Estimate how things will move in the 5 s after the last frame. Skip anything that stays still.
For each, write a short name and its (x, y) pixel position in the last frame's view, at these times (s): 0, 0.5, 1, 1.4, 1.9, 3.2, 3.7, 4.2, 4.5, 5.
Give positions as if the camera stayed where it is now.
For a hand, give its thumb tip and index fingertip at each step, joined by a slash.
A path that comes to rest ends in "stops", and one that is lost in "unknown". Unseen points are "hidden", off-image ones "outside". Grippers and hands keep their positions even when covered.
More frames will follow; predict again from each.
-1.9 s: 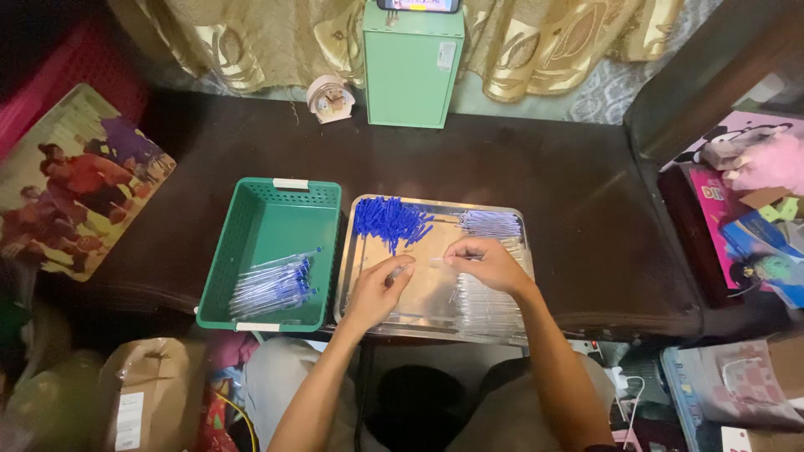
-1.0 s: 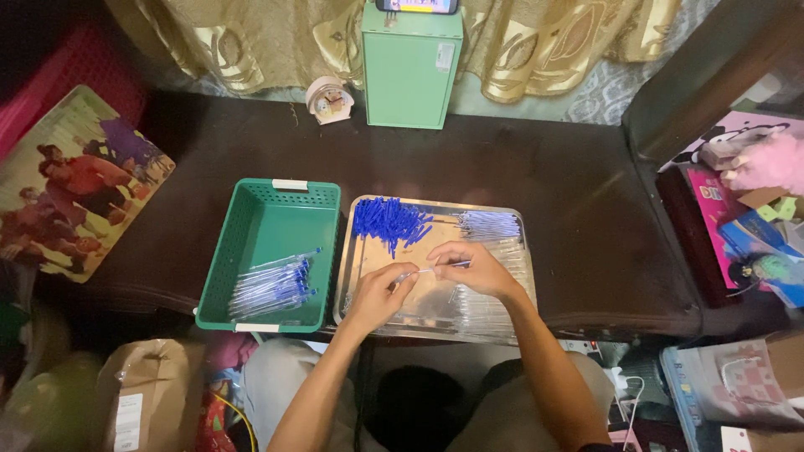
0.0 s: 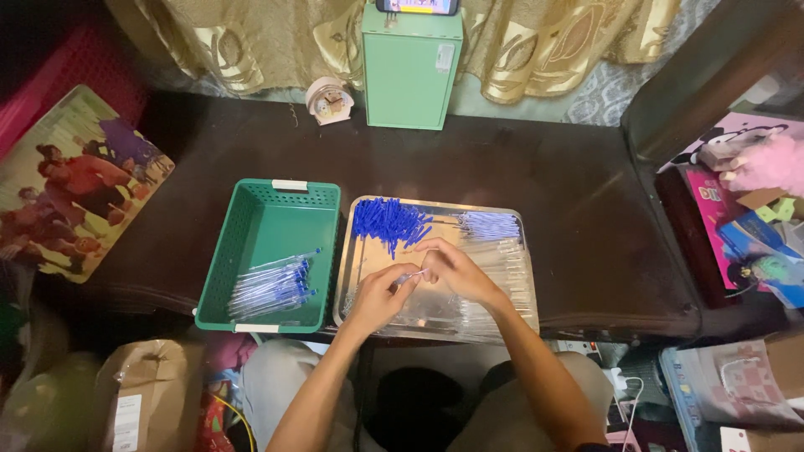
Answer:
blue plastic pen plunger: hidden hidden hidden hidden hidden (426, 252) (417, 274) (414, 274) (412, 276) (405, 284)
left hand: (415, 282)/(420, 277) (410, 275)/(421, 263) (408, 274)/(420, 266) (406, 276)/(417, 271) (405, 276)/(417, 274) (399, 275)/(406, 270) (405, 279)/(408, 274) (409, 282)/(411, 274) (407, 283)/(411, 275) (407, 291)/(403, 285)
right hand: (429, 260)/(416, 249) (434, 262)/(430, 238) (431, 259)/(422, 240) (428, 259)/(418, 239) (426, 251)/(419, 238) (432, 260)/(424, 254) (425, 276)/(418, 276) (421, 275)/(415, 277) (419, 276)/(414, 278) (415, 283)/(419, 287)

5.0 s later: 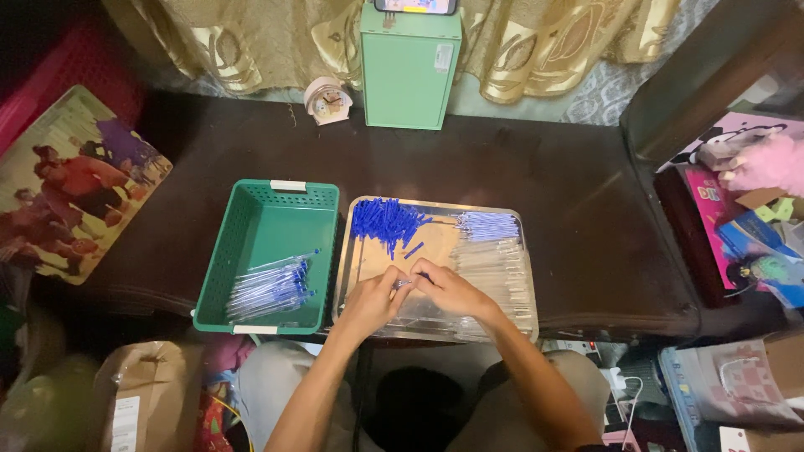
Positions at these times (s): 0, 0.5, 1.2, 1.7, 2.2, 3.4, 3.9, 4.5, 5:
clear pen barrel: (397, 285) (396, 285) (399, 286) (400, 286) hidden (287, 263) hidden hidden hidden
left hand: (406, 290)/(402, 284) (404, 289)/(400, 284) (398, 294)/(399, 287) (399, 293)/(399, 287) (339, 258)/(340, 260) (292, 289)/(294, 281) (429, 298)/(436, 293) (490, 304)/(488, 290) (495, 301)/(485, 288)
right hand: (414, 282)/(418, 286) (406, 283)/(413, 286) (393, 294)/(404, 285) (394, 295)/(404, 286) (443, 250)/(438, 243) (469, 242)/(467, 243) stops

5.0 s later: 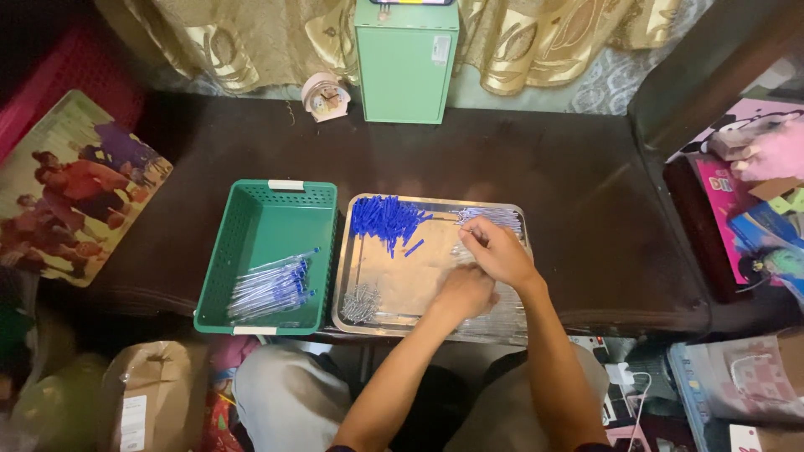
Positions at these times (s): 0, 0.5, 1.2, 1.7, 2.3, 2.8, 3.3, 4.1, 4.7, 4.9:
blue plastic pen plunger: (413, 247) (413, 247) (413, 247) (406, 252) (408, 259) stops
clear pen barrel: hidden hidden (410, 285) (375, 262) stops
left hand: (495, 297)/(485, 284) (490, 297)/(485, 286) (399, 294)/(412, 286) (383, 271)/(388, 262) (379, 270)/(382, 264) stops
right hand: (464, 239)/(462, 238) (464, 242)/(461, 240) (437, 262)/(436, 254) (420, 277)/(415, 260) (420, 272)/(412, 258) (414, 270)/(414, 267) (388, 304)/(385, 293) (376, 315)/(384, 302) (374, 322)/(374, 316) (374, 320)/(374, 315)

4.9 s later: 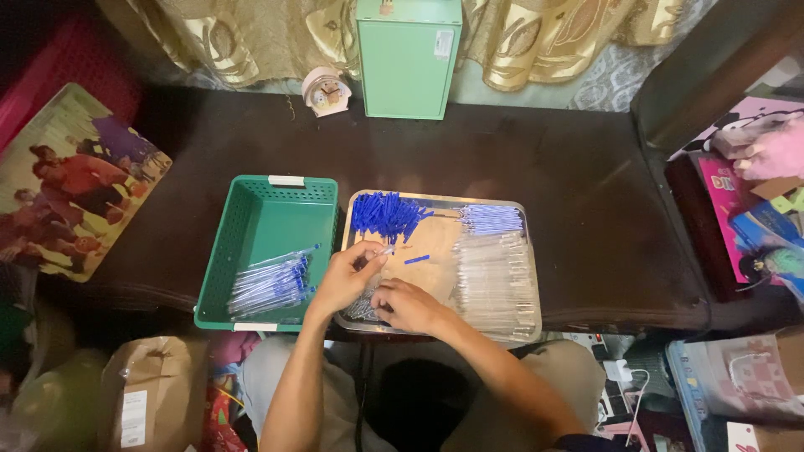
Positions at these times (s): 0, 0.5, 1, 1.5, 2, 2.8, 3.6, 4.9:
small metal spring: hidden hidden hidden hidden (382, 300) (399, 255) (405, 258) hidden
left hand: (384, 262)/(384, 256) (382, 264)/(385, 257) (382, 264)/(384, 258) (380, 264)/(382, 258) (380, 264)/(382, 259) (385, 268)/(388, 259) (403, 269)/(407, 258) (398, 263)/(406, 254)
right hand: (379, 315)/(379, 310) (388, 311)/(390, 306) (384, 301)/(373, 302) (385, 305)/(381, 304) (384, 309)/(384, 307) (408, 265)/(397, 251) (414, 254)/(401, 250) (496, 228)/(493, 223)

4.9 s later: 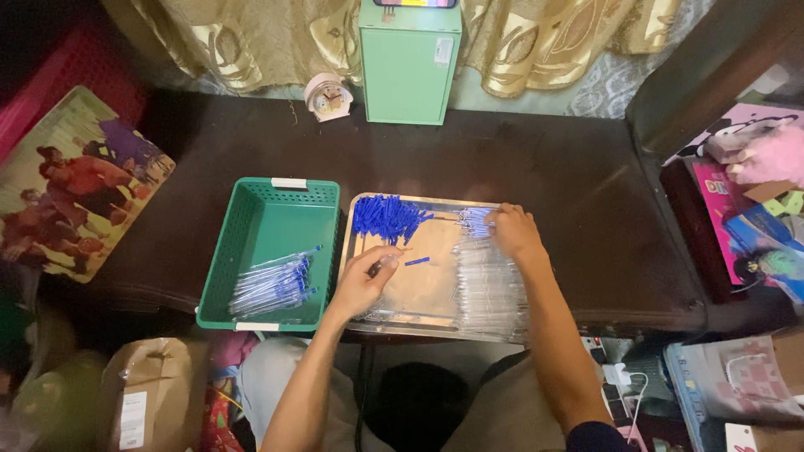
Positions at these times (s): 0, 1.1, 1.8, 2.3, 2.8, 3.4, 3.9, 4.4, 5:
thin pen ink refill: hidden (451, 221) (429, 261) (427, 262) (426, 261) hidden hidden hidden hidden
right hand: (492, 232)/(489, 228) (459, 228)/(457, 224) (428, 267)/(421, 258) (425, 270)/(420, 259) (422, 267)/(416, 236) (424, 265)/(418, 245) (424, 269)/(418, 262) (424, 271)/(424, 270) (418, 275)/(413, 275)

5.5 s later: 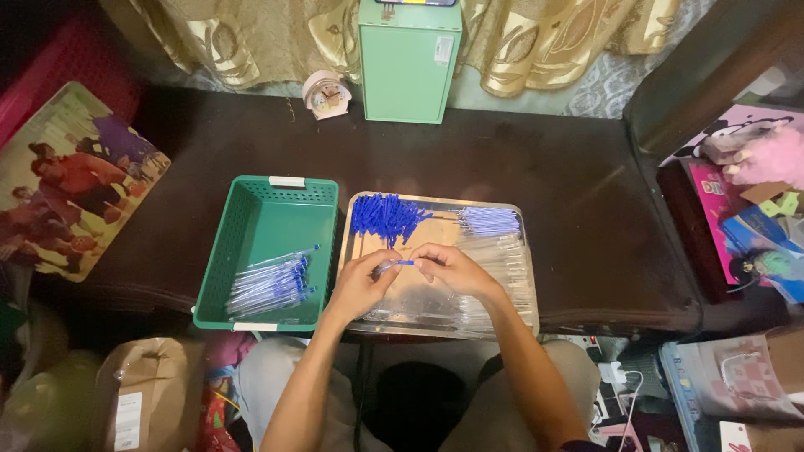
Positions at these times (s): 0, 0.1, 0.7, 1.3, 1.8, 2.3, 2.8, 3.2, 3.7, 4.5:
blue plastic pen plunger: (404, 262) (404, 262) (396, 269) (394, 266) (397, 264) (376, 253) hidden hidden hidden hidden
clear pen barrel: (384, 266) (384, 266) (389, 271) (387, 269) (389, 268) (362, 255) (292, 255) (282, 260) (276, 261) hidden
left hand: (396, 272)/(401, 262) (395, 272)/(400, 264) (400, 277)/(402, 266) (403, 275)/(396, 267) (400, 274)/(402, 263) (366, 257)/(377, 254) (296, 263)/(301, 262) (281, 278)/(288, 279) (272, 287)/(279, 274) (349, 271)/(363, 261)
right hand: (418, 263)/(409, 263) (418, 263)/(410, 264) (407, 270)/(401, 266) (406, 267)/(392, 254) (410, 263)/(395, 250) (416, 260)/(401, 245) (442, 247)/(431, 240) (448, 247)/(437, 241) (458, 245)/(449, 238) (462, 241)/(454, 235)

